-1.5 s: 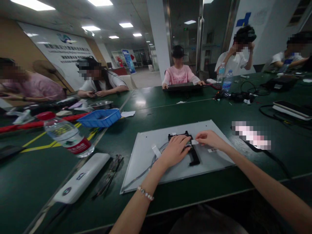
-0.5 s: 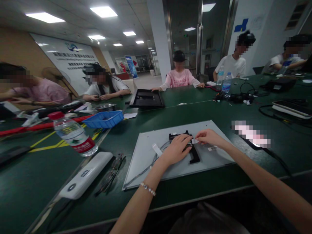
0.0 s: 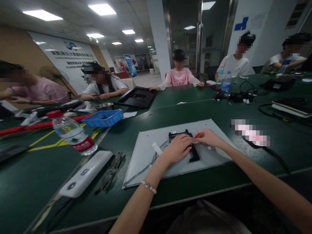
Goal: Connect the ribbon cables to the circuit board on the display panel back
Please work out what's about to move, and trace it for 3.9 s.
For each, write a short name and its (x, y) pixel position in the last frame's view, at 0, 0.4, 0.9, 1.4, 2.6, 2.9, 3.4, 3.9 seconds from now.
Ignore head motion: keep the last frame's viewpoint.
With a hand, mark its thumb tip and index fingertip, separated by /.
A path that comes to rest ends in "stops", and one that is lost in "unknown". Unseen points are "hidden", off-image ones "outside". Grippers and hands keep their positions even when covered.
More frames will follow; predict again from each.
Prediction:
white tape strip on gray cable: (157, 149) (157, 149) (157, 149) (159, 153) (158, 151) (158, 152) (161, 155) hidden
left hand: (191, 148)/(196, 143) (192, 148)/(196, 144) (168, 140)/(169, 133) (156, 146)/(159, 143) (157, 145)/(159, 143) (156, 146)/(158, 143) (160, 150)/(161, 148) (161, 152)/(160, 152)
right hand: (195, 141)/(194, 141) (195, 142)/(193, 141) (197, 139)/(195, 138) (192, 143)/(188, 142) (168, 163)/(163, 161) (166, 166)/(164, 163) (165, 170)/(166, 167) (165, 178)/(166, 170)

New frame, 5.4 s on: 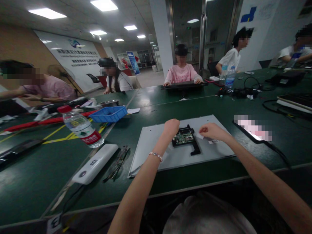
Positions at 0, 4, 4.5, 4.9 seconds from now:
left hand: (177, 125)/(178, 127) (196, 178)/(201, 174) (160, 136)/(160, 129) (158, 139)/(163, 136)
right hand: (202, 134)/(200, 135) (183, 166)/(175, 166) (200, 136)/(196, 132) (201, 135)/(199, 134)

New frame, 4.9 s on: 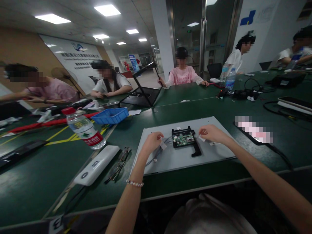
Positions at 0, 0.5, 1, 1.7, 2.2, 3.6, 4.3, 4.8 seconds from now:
left hand: (159, 140)/(164, 138) (156, 140)/(160, 139) (157, 138)/(160, 139) (177, 136)/(176, 125) (183, 141)/(174, 127) (183, 141)/(174, 127) (187, 139)/(188, 128) (187, 139)/(192, 133)
right hand: (202, 136)/(199, 136) (203, 132)/(200, 129) (181, 129)/(178, 127) (181, 129)/(178, 128) (181, 129)/(179, 129) (179, 130)/(177, 131) (204, 136)/(197, 131) (204, 133)/(201, 133)

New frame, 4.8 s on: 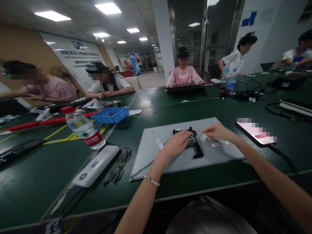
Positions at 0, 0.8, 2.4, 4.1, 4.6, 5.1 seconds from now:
short white ribbon cable: (204, 137) (198, 137) (197, 139) (199, 137) stops
white tape strip on gray cable: (160, 144) (160, 144) (163, 148) (167, 149) stops
left hand: (189, 139)/(194, 134) (189, 138)/(195, 132) (161, 142)/(161, 136) (162, 142)/(164, 143) stops
right hand: (206, 134)/(203, 134) (201, 136)/(200, 137) (196, 139)/(192, 138) unknown

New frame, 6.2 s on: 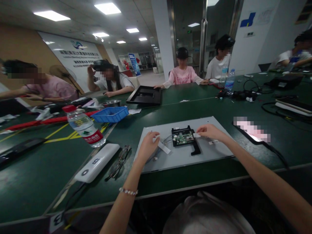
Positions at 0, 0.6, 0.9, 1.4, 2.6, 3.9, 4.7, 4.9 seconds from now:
short white ribbon cable: (197, 135) (204, 133) (204, 134) (204, 134) (197, 136) (197, 136) (197, 138) (196, 138)
left hand: (159, 138)/(161, 135) (178, 129)/(180, 128) (176, 128)/(179, 129) (186, 127)/(186, 129) (189, 138)/(195, 134) (188, 137)/(193, 133) (192, 142)/(197, 139) (192, 143)/(197, 139)

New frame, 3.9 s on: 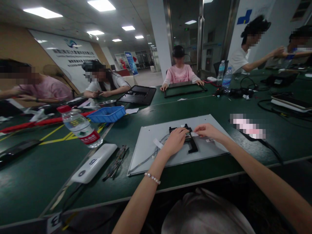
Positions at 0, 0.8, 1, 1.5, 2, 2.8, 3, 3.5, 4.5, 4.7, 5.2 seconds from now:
white tape strip on gray cable: (158, 144) (158, 144) (158, 144) (158, 144) (158, 144) (162, 148) (159, 144) (159, 144) (163, 148) (163, 148) hidden
left hand: (185, 135)/(190, 132) (189, 140)/(194, 137) (189, 141)/(193, 137) (189, 142)/(194, 138) (182, 132)/(184, 124) (156, 141)/(158, 135) (154, 139)/(157, 135) (155, 140)/(158, 134) (166, 148)/(162, 142) (167, 148)/(162, 141) (164, 143)/(162, 133)
right hand: (196, 133)/(194, 133) (195, 136)/(192, 134) (194, 137)/(192, 136) (194, 136)/(193, 135) (197, 132)/(194, 130) (175, 149)/(168, 147) (168, 149)/(166, 150) (168, 150)/(168, 151) (169, 172)/(166, 155) (185, 133)/(181, 127) (196, 135)/(193, 133)

